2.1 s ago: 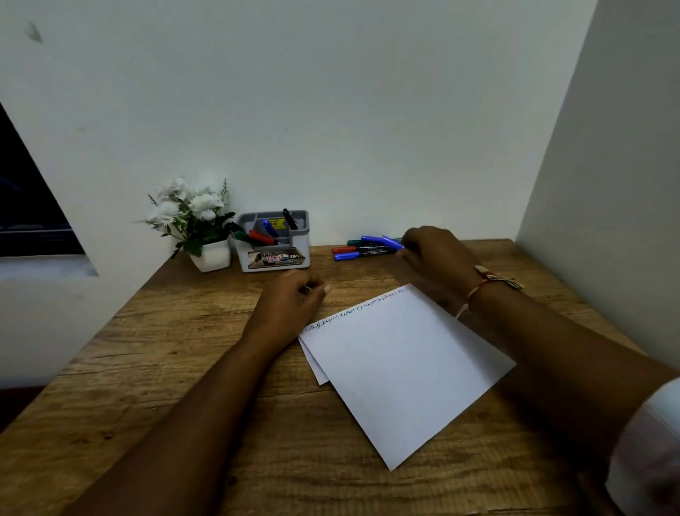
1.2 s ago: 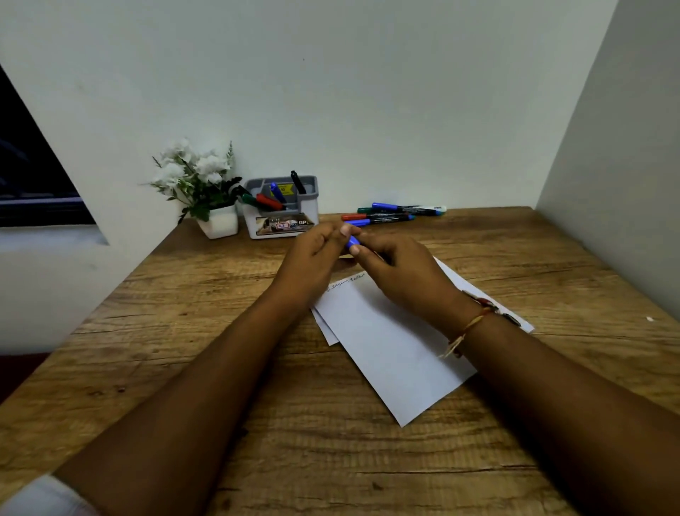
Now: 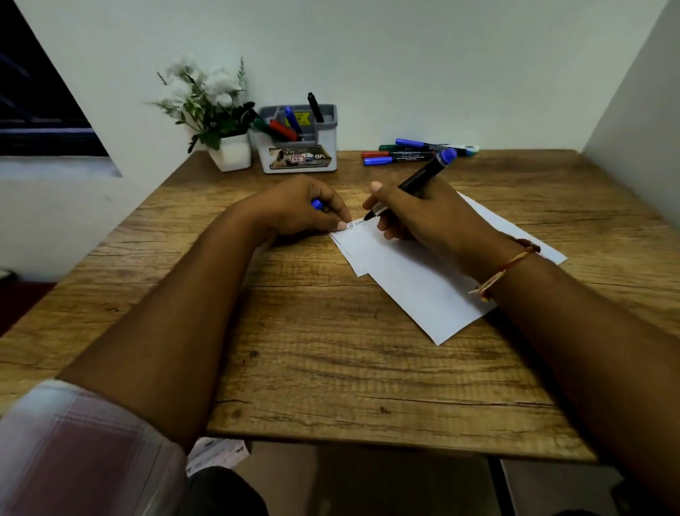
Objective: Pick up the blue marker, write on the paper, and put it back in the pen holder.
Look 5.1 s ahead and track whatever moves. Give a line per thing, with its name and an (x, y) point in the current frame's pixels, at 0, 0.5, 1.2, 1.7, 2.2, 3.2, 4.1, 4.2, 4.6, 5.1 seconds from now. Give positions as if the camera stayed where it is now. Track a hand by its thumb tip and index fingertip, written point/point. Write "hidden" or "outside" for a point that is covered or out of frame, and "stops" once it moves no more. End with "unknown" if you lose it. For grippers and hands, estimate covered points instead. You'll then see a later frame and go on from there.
thick blue marker: (414, 182) (391, 198) (384, 198) (388, 197) (388, 198) (392, 196) (396, 194) (397, 194) (399, 193) (408, 181)
left hand: (344, 228)/(350, 220) (342, 226)/(351, 220) (343, 229)/(349, 221) (345, 228)/(351, 221) (344, 228)/(351, 220) (344, 229)/(351, 220) (343, 228)/(350, 219) (344, 228)/(351, 220) (343, 228)/(351, 220) (331, 194)/(333, 175)
right hand: (376, 180)/(367, 204) (353, 213)/(355, 225) (353, 215)/(362, 231) (352, 214)/(365, 229) (355, 215)/(364, 228) (360, 214)/(366, 224) (367, 210)/(371, 220) (366, 209)/(371, 220) (365, 210)/(370, 220) (374, 193)/(375, 210)

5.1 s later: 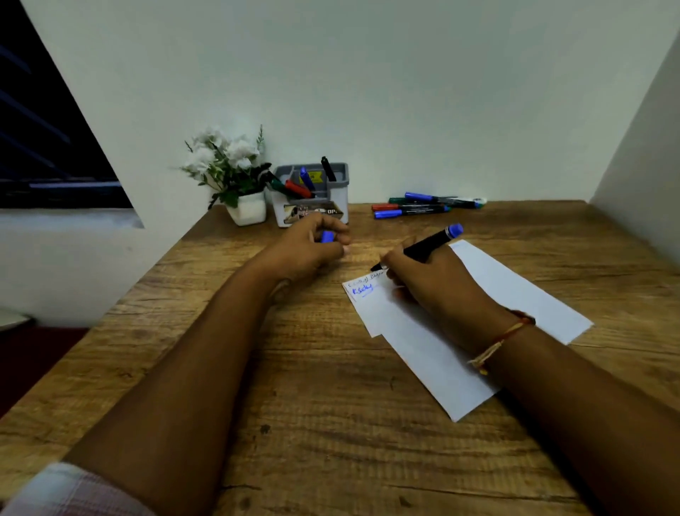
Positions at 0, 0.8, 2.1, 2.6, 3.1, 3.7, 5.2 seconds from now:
thick blue marker: (422, 248) (404, 238) (382, 244) (419, 150) (352, 142) (344, 168) (344, 168)
left hand: (343, 251)/(346, 233) (337, 206)/(350, 217) (342, 204)/(352, 209) (347, 220)/(337, 214) (346, 222)/(336, 213) (354, 230)/(343, 221) (379, 211)/(384, 215)
right hand: (386, 252)/(388, 269) (385, 232)/(377, 221) (387, 225)/(368, 230) (408, 163)/(411, 164) (345, 150)/(354, 149) (402, 202)/(398, 193) (394, 224)/(380, 214)

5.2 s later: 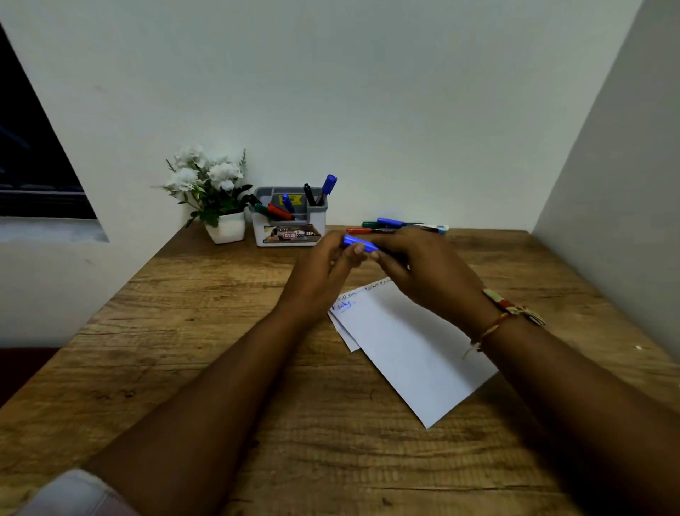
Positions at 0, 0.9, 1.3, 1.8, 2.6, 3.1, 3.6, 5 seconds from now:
thin blue marker with green end: (380, 251) (383, 263) (406, 267) (402, 281) (399, 282) (401, 282) (404, 280) (408, 278)
left hand: (361, 241)/(363, 244) (324, 255)/(335, 255) (355, 290)/(351, 291) (347, 302)/(351, 294) stops
right hand: (373, 253)/(360, 242) (397, 268)/(379, 264) (371, 264)/(368, 286) (369, 295)/(365, 299) (368, 298)/(367, 302) (370, 297)/(368, 301) (373, 296)/(372, 301) (376, 292)/(376, 299)

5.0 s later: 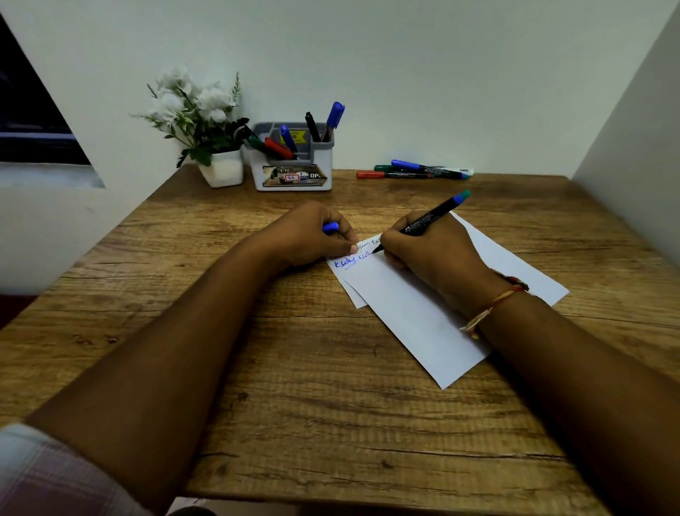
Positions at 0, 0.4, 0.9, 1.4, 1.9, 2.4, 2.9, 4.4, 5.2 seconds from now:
thin blue marker with green end: (423, 221) (424, 221) (424, 221) (425, 220) (422, 223) (431, 218) (432, 197) (383, 214) (366, 119)
left hand: (354, 248)/(358, 242) (356, 250)/(358, 244) (356, 249)/(358, 243) (356, 250)/(358, 243) (355, 250)/(357, 244) (355, 249)/(357, 242) (305, 167)/(319, 169) (346, 175)/(360, 183) (290, 154)/(304, 166)
right hand: (386, 237)/(385, 245) (389, 234)/(388, 243) (390, 233)/(390, 243) (390, 234)/(387, 243) (386, 235)/(384, 240) (391, 232)/(391, 240) (410, 187)/(390, 189) (368, 217)/(367, 200) (363, 138)/(369, 128)

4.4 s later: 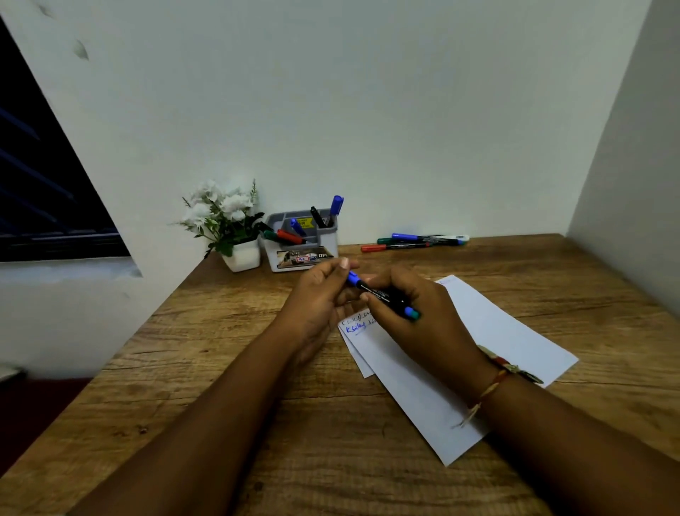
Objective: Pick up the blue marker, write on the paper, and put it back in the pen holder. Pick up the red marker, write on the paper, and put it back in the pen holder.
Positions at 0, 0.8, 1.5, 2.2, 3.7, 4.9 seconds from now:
thin blue marker with green end: (380, 295) (360, 218) (329, 207) (331, 218) stops
thin red marker with green end: (395, 247) (395, 247) (395, 247) (395, 247) (412, 270) (440, 287)
left hand: (347, 260)/(360, 265) (299, 246)/(311, 253) (313, 254)/(317, 255) (333, 272)/(328, 259) (363, 281)/(360, 267) (392, 295)/(406, 283)
right hand: (367, 298)/(365, 283) (359, 229)/(363, 219) (319, 195)/(325, 189) (413, 255)/(413, 246) (423, 273)/(428, 271) (406, 277)/(390, 289)

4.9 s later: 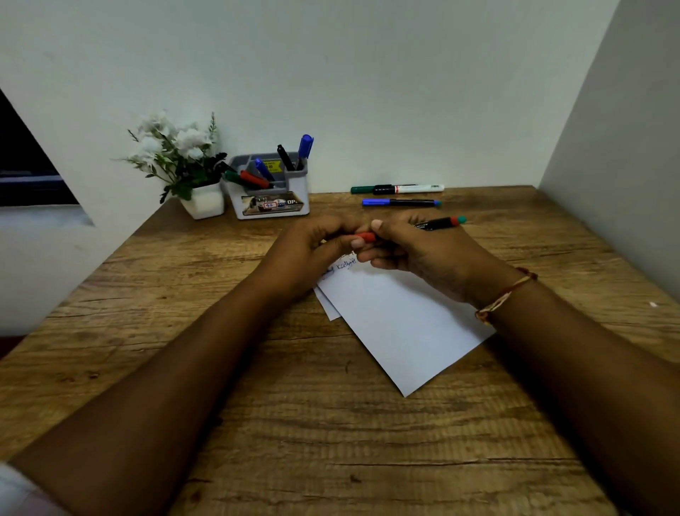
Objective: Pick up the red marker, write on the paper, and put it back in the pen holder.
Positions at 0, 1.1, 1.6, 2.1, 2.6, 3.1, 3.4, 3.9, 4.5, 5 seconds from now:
thin red marker with green end: (410, 229) (402, 243) (396, 238) (395, 240) (396, 239) (396, 238) (398, 238) stops
left hand: (361, 238)/(376, 224) (340, 262)/(351, 255) (344, 266)/(355, 258) stops
right hand: (376, 219)/(360, 232) (367, 252)/(363, 254) (362, 257)/(361, 261) (361, 259)/(362, 267) (365, 256)/(365, 264) (363, 257)/(364, 267) (365, 257)/(366, 266) (366, 255)/(367, 263) stops

